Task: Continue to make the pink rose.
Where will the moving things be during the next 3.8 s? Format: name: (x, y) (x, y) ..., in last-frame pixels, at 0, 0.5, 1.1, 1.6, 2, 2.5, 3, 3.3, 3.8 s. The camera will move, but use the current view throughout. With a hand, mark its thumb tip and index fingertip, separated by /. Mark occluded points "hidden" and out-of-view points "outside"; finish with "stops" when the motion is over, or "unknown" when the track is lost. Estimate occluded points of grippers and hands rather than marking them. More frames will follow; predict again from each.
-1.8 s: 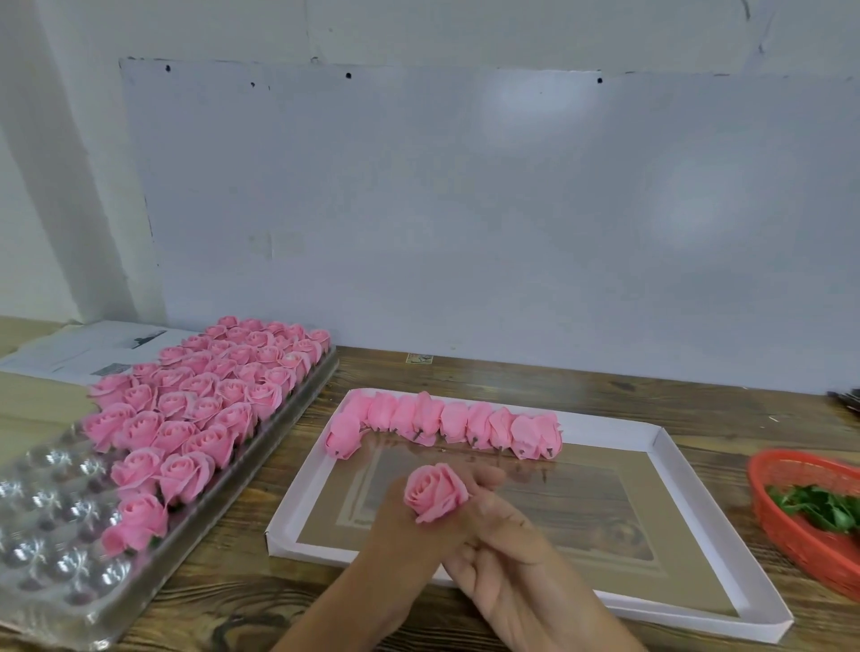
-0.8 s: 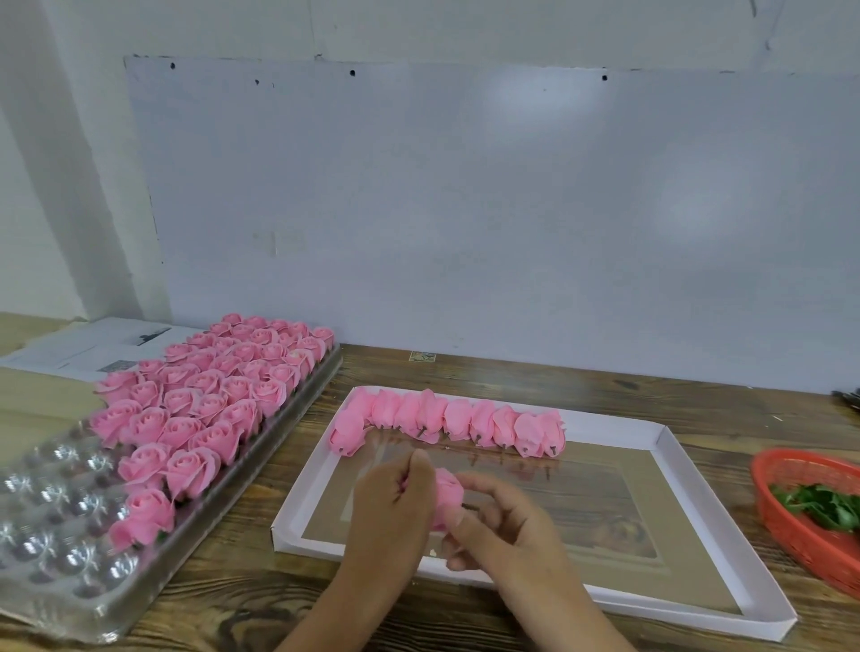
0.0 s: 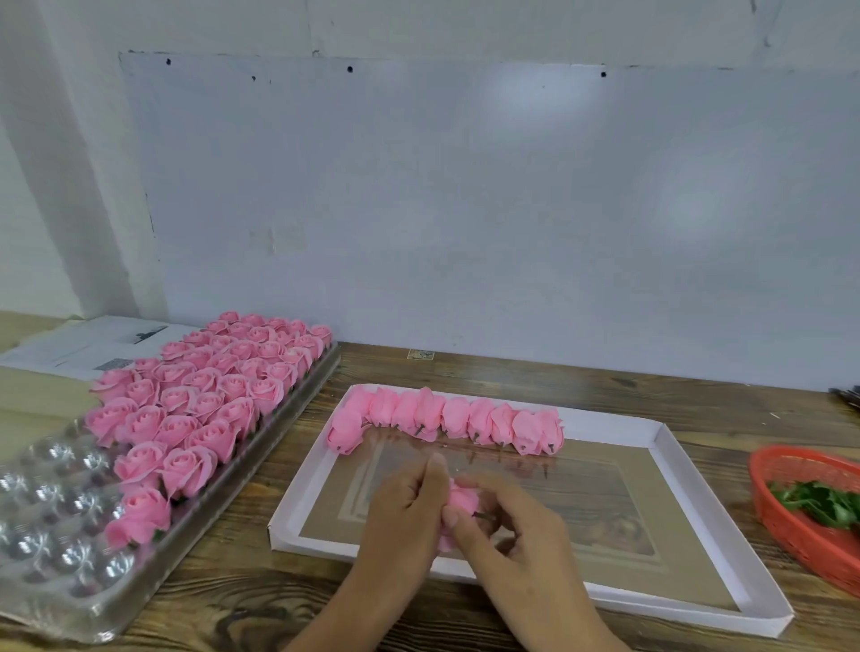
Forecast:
pink rose: (460, 505) (463, 477) (417, 482) (420, 482) (415, 486) (422, 487) (428, 493) (433, 501) (444, 506)
left hand: (436, 453)/(446, 507) (534, 542)/(512, 488) (484, 473)/(494, 471) (494, 483)/(495, 478) (465, 462)/(474, 470) (479, 472)/(483, 482) (470, 456)/(479, 478) (447, 446)/(443, 489) (422, 456)/(422, 501)
right hand: (442, 520)/(447, 478) (490, 477)/(441, 458) (429, 509)/(430, 485) (436, 526)/(446, 480) (439, 508)/(449, 490) (425, 539)/(440, 497) (435, 530)/(445, 508) (435, 528)/(437, 509) (444, 526)/(440, 506)

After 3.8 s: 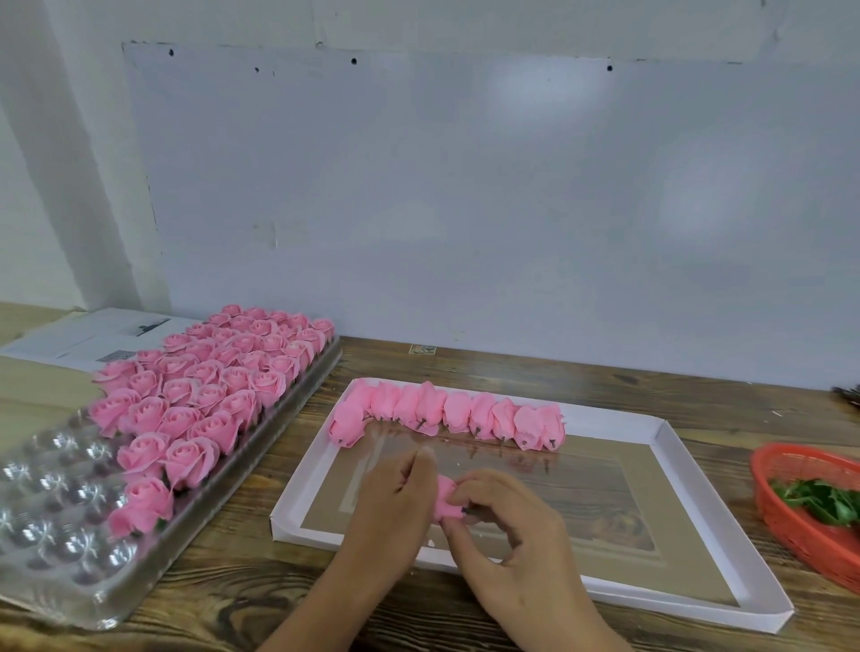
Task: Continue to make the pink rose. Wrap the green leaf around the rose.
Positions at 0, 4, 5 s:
pink rose: (445, 499) hidden (430, 487)

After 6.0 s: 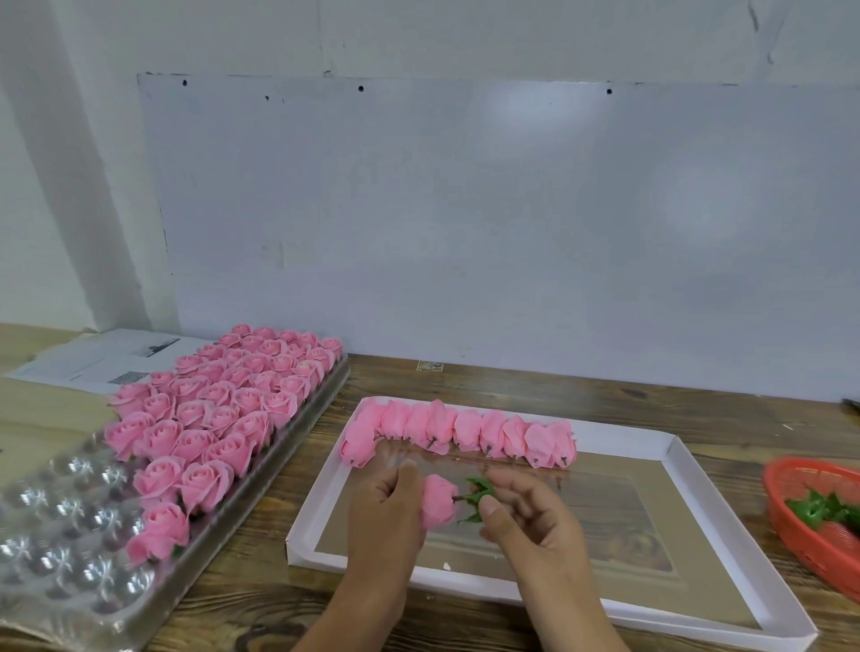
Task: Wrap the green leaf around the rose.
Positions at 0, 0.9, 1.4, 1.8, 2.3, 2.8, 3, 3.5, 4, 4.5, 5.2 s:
pink rose: (437, 501) (440, 506) (442, 509) (444, 512) (446, 513) (456, 494) (461, 493) (468, 498) (479, 474) (465, 473) (476, 503)
green leaf calyx: (477, 499) (463, 506) (463, 507) (460, 510) (458, 512) (479, 493) (483, 492) (490, 499) (507, 484) (493, 491) hidden
left hand: (414, 461)/(442, 509) (426, 466)/(447, 507) (426, 469)/(455, 506) (425, 472)/(452, 521) (424, 465)/(455, 530) (429, 455)/(466, 513) (461, 475)/(488, 480) (470, 485)/(493, 487) (509, 509)/(486, 458) (492, 506)/(482, 469) (497, 496)/(485, 453)
right hand: (477, 510)/(483, 482) (449, 536)/(468, 482) (455, 542)/(473, 480) (449, 541)/(466, 495) (453, 533)/(458, 503) (479, 513)/(483, 494) (493, 499)/(486, 486) (497, 501)/(491, 499) (510, 498)/(503, 488) (478, 521)/(477, 491) (457, 541)/(448, 502)

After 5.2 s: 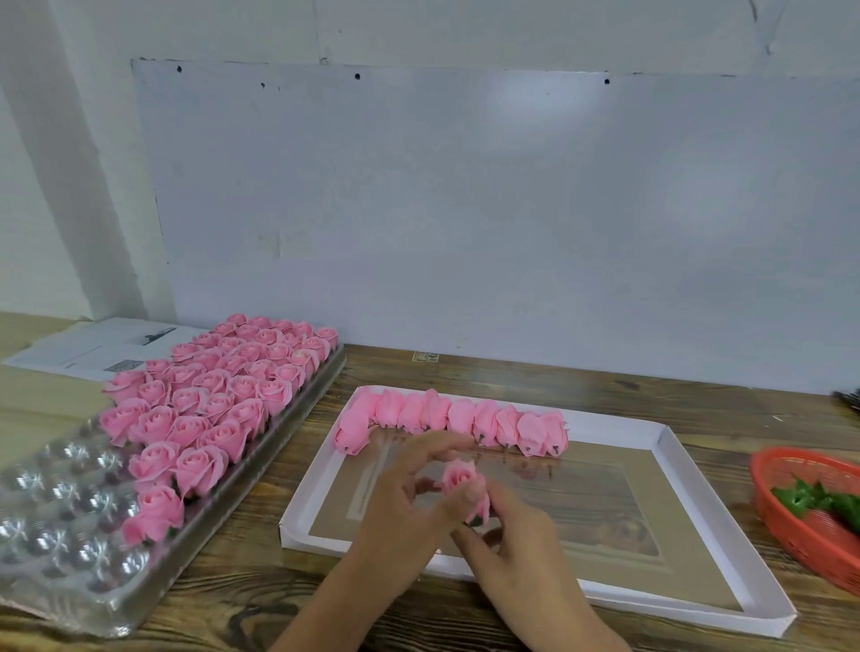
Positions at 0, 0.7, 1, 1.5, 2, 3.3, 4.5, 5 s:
pink rose: (465, 487) (474, 485) (484, 478) (469, 483) (469, 492) (464, 505) (300, 418) (82, 438)
left hand: (485, 479)/(475, 438) (478, 461)/(486, 436) (458, 458)/(492, 437) (450, 435)/(467, 423) (509, 518)/(495, 460) (495, 495)/(487, 486) (330, 464)/(316, 388) (100, 469)/(87, 420)
right hand: (446, 524)/(438, 486) (450, 519)/(448, 489) (451, 507)/(455, 484) (445, 519)/(447, 492) (461, 526)/(447, 510) (448, 530)/(435, 499) (441, 521)/(458, 475) (465, 511)/(463, 474)

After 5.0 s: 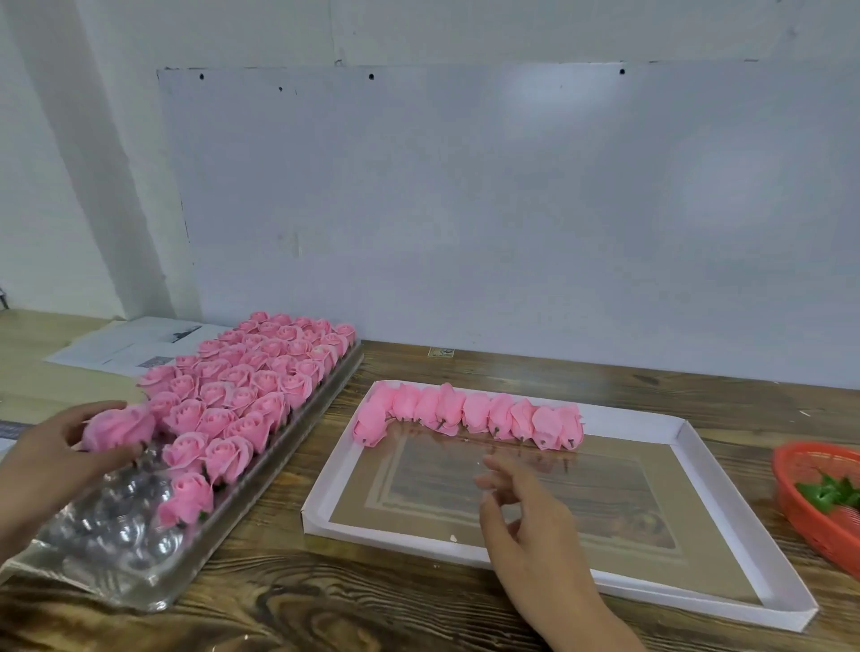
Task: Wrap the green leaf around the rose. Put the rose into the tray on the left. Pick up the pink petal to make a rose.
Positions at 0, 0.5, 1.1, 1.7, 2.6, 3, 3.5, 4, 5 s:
pink rose: (120, 429) (148, 437) (155, 440) stops
pink rose: (570, 426) (570, 426) (570, 426) (570, 426) (570, 426) (570, 426) (571, 421) (553, 429) (486, 445)
left hand: (136, 458)/(124, 412) (165, 471)/(160, 417) (164, 475)/(165, 419) (160, 480)/(159, 422) (465, 546)/(444, 545) (459, 555)/(435, 568) (461, 553)/(438, 567) (487, 489)/(489, 493) (518, 467)/(515, 440)
right hand: (479, 501)/(477, 464) (483, 501)/(476, 465) (485, 500)/(477, 463) (485, 497)/(478, 461) (517, 472)/(507, 444) (588, 435)/(592, 451) (575, 437)/(573, 446) (558, 445)/(552, 432) (497, 482)/(507, 461)

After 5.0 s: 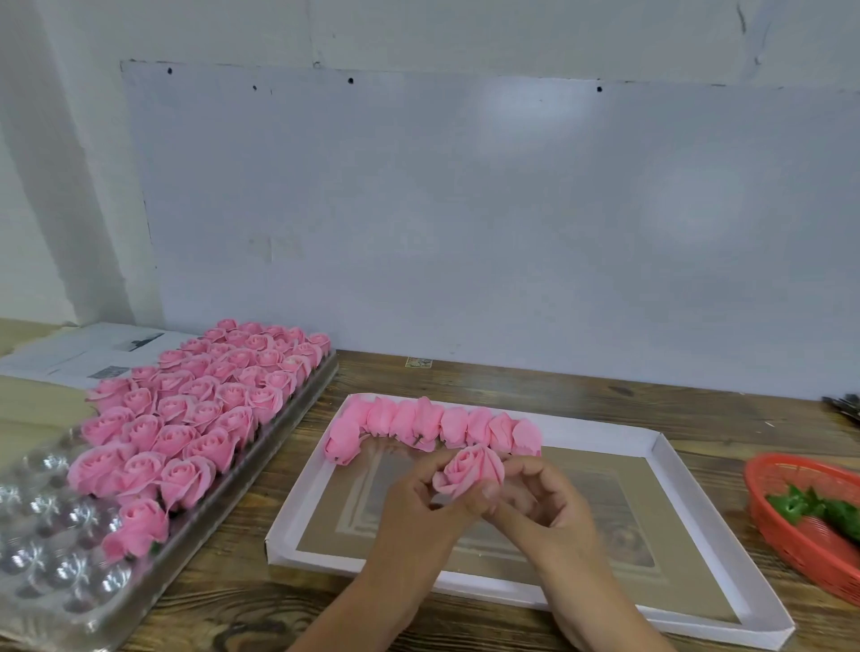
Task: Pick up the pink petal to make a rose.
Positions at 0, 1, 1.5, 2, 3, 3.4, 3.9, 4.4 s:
pink rose: (470, 473) (483, 502) stops
left hand: (500, 488)/(496, 458) (499, 511)/(490, 481) (488, 518)/(485, 492) (485, 509)/(481, 500) (484, 508)/(479, 496) (490, 515)/(485, 494) (492, 513)/(487, 496) (487, 504)/(483, 491)
right hand: (478, 503)/(488, 480) (492, 507)/(479, 488) (481, 507)/(479, 475) (489, 508)/(480, 487) (482, 512)/(479, 489) (487, 509)/(482, 493) (495, 514)/(482, 497) (486, 518)/(481, 486)

